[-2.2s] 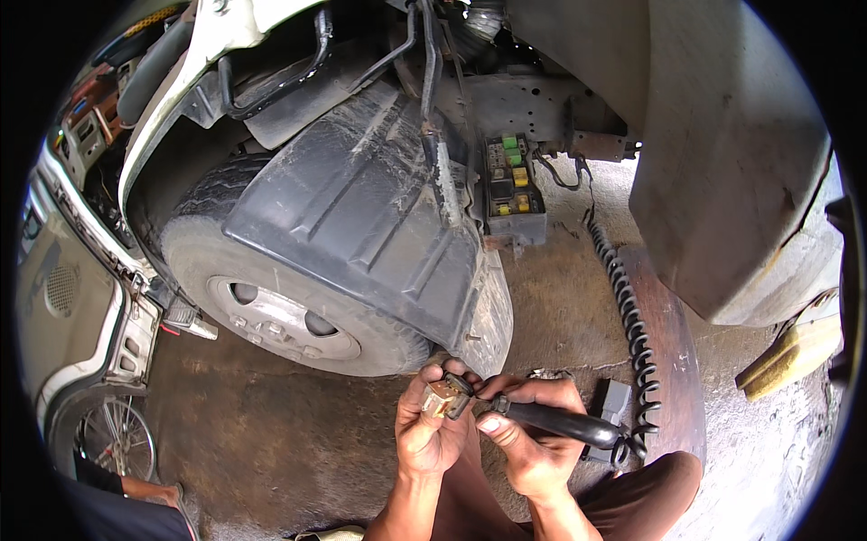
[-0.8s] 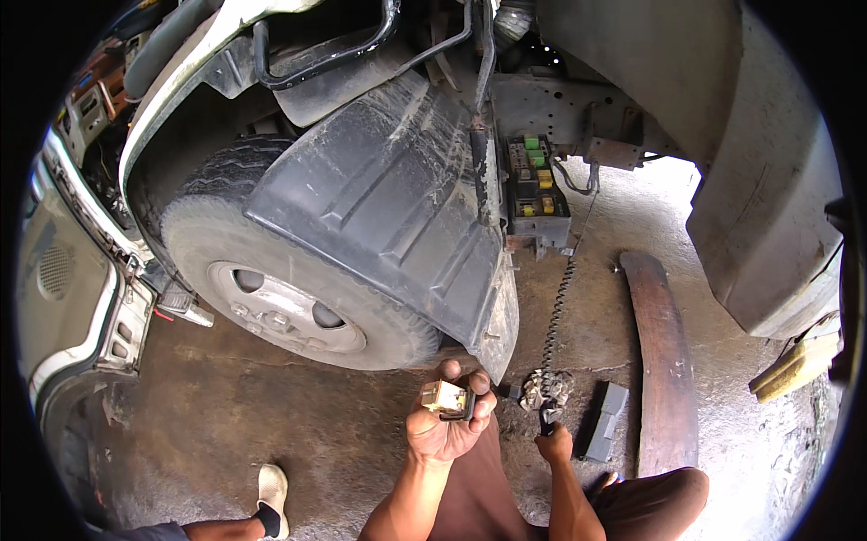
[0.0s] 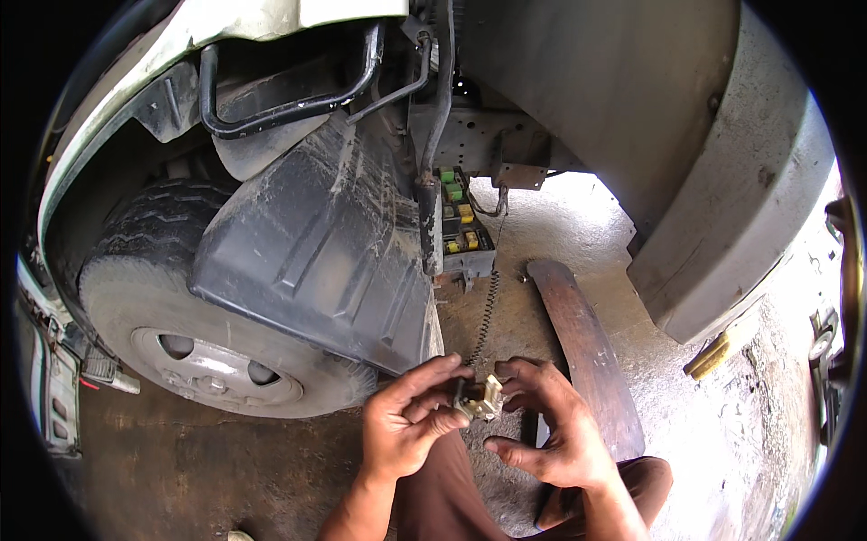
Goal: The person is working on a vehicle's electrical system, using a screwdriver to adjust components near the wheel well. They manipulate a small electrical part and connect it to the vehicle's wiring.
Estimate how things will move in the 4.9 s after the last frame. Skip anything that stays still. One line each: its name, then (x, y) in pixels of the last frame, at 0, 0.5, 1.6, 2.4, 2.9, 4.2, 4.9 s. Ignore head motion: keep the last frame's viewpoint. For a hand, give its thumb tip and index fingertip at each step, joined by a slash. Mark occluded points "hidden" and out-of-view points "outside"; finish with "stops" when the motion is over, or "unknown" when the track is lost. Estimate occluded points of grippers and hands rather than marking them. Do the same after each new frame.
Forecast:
small open relay with copper coil and black base: (481, 398) (505, 383) (524, 279) (469, 236) (467, 234) (459, 241) (457, 238)
left hand: (465, 419)/(446, 355) (508, 415)/(464, 332) (202, 230)/(186, 221) (227, 241)/(202, 226) stops
right hand: (490, 445)/(502, 373) (501, 420)/(496, 361) (527, 308)/(510, 260) (476, 259)/(460, 224) (469, 258)/(464, 230) stops

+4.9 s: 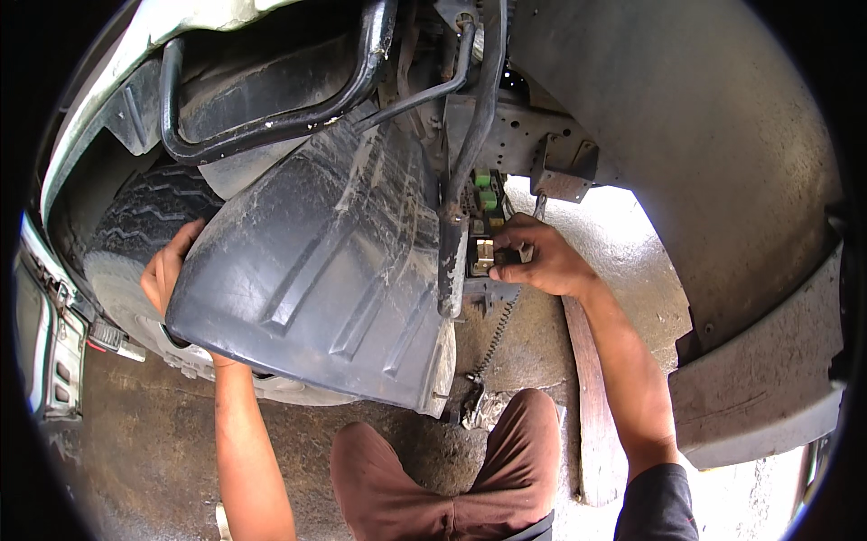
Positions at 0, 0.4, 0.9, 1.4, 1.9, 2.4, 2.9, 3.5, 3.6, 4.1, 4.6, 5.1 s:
left hand: (226, 244)/(201, 227) (227, 244)/(202, 226) (225, 243)/(204, 219) (219, 237)/(205, 214) (222, 239)/(205, 217) (229, 238)/(204, 215) (226, 244)/(204, 217) (183, 239)/(163, 217) (117, 242)/(98, 225) (166, 34)/(145, 17) (341, 125)/(310, 129) (350, 114)/(317, 135)
right hand: (492, 280)/(493, 248) (497, 279)/(497, 248) (483, 263)/(510, 254) (488, 246)/(522, 244) (488, 246)/(518, 238) (487, 251)/(513, 244) (478, 258)/(499, 253) (467, 262)/(500, 247) (466, 260)/(499, 246) (465, 263)/(498, 252) (465, 268)/(507, 244) (471, 261)/(504, 249)

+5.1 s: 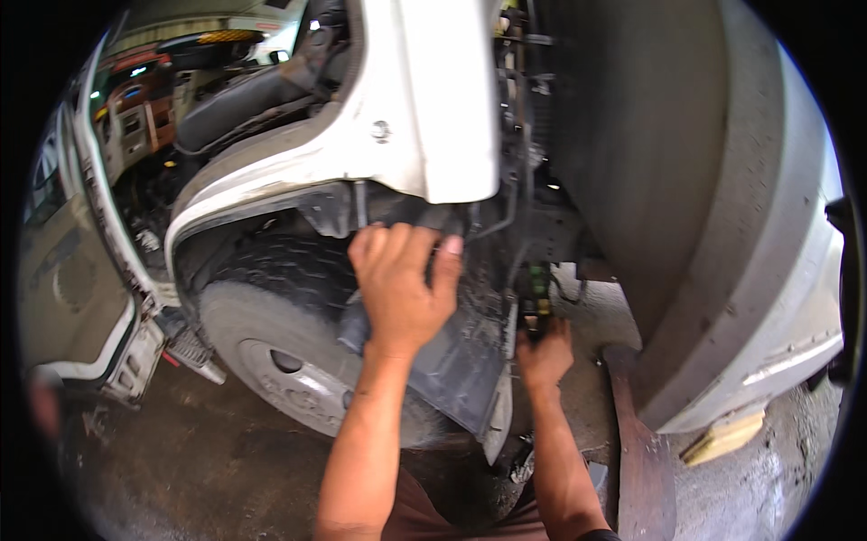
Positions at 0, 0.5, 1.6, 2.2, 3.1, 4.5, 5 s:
left hand: (456, 240)/(436, 247) (453, 239)/(435, 248) (462, 236)/(445, 238) (469, 232)/(454, 238) (479, 236)/(457, 235) (468, 240)/(445, 242) (476, 245)/(450, 241)
right hand: (524, 331)/(549, 322) (520, 334)/(545, 330) (543, 345)/(577, 335) (557, 447)/(572, 441) (567, 451)/(579, 452) (535, 347)/(555, 342) (527, 334)/(549, 323)

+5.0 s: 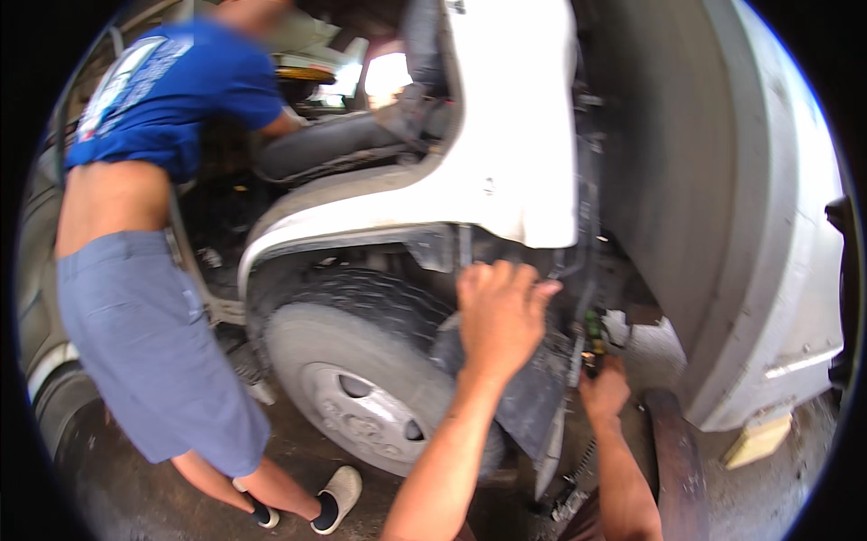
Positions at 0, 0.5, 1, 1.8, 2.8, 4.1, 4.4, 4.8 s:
left hand: (554, 284)/(531, 281) (554, 284)/(535, 280) (555, 283)/(533, 281) (551, 282)/(527, 283) (559, 281)/(535, 275) (491, 272)/(478, 262) unknown
right hand: (581, 372)/(601, 363) (586, 367)/(605, 358) (580, 370)/(610, 353) (578, 368)/(599, 363) (627, 392)/(640, 390) (564, 509)/(574, 498) (567, 508)/(576, 498) (599, 392)/(610, 384)

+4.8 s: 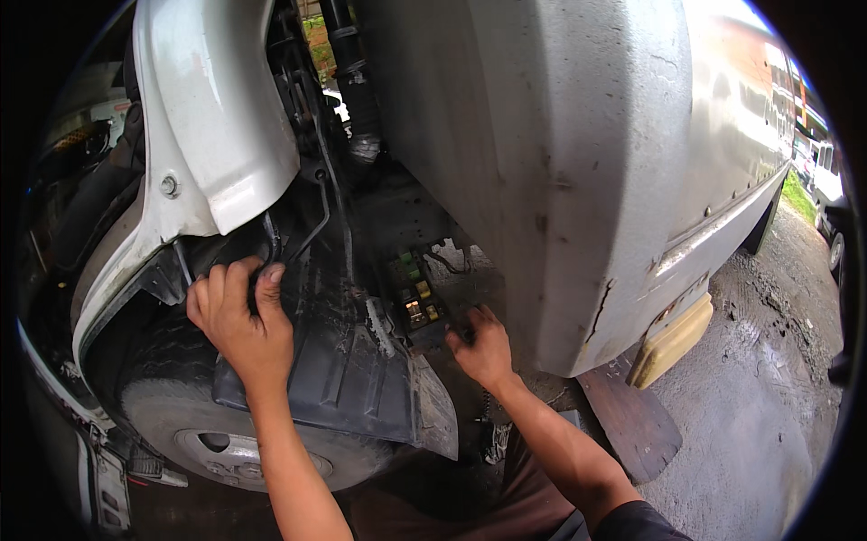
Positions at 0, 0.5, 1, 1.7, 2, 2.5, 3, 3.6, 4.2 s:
right hand: (449, 337)/(459, 324) (410, 326)/(431, 307) (410, 324)/(429, 308) (410, 328)/(434, 306) (410, 324)/(431, 308) (410, 322)/(432, 307) stops

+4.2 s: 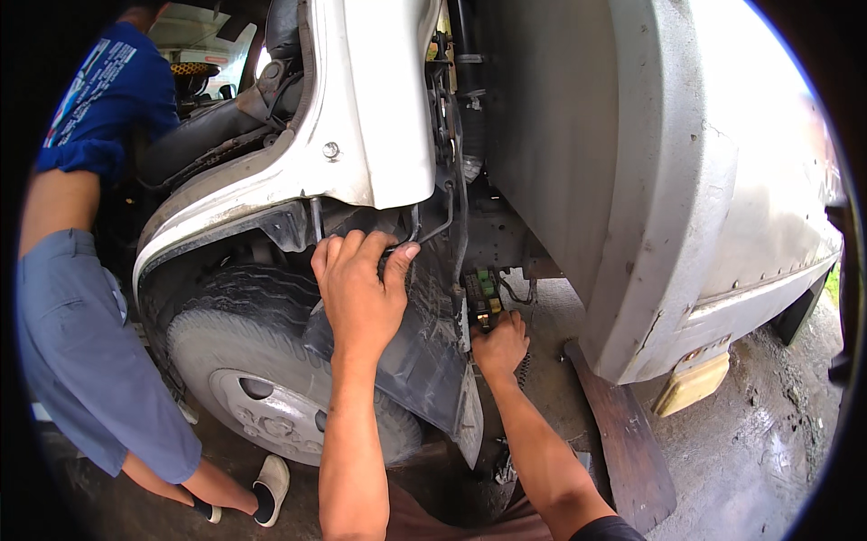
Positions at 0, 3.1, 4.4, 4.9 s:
left hand: (414, 246)/(391, 245) (447, 233)/(420, 226) (416, 246)/(396, 245) (415, 245)/(393, 245)
right hand: (478, 328)/(497, 321) (524, 348)/(535, 311) (481, 332)/(501, 327) (480, 330)/(499, 327)

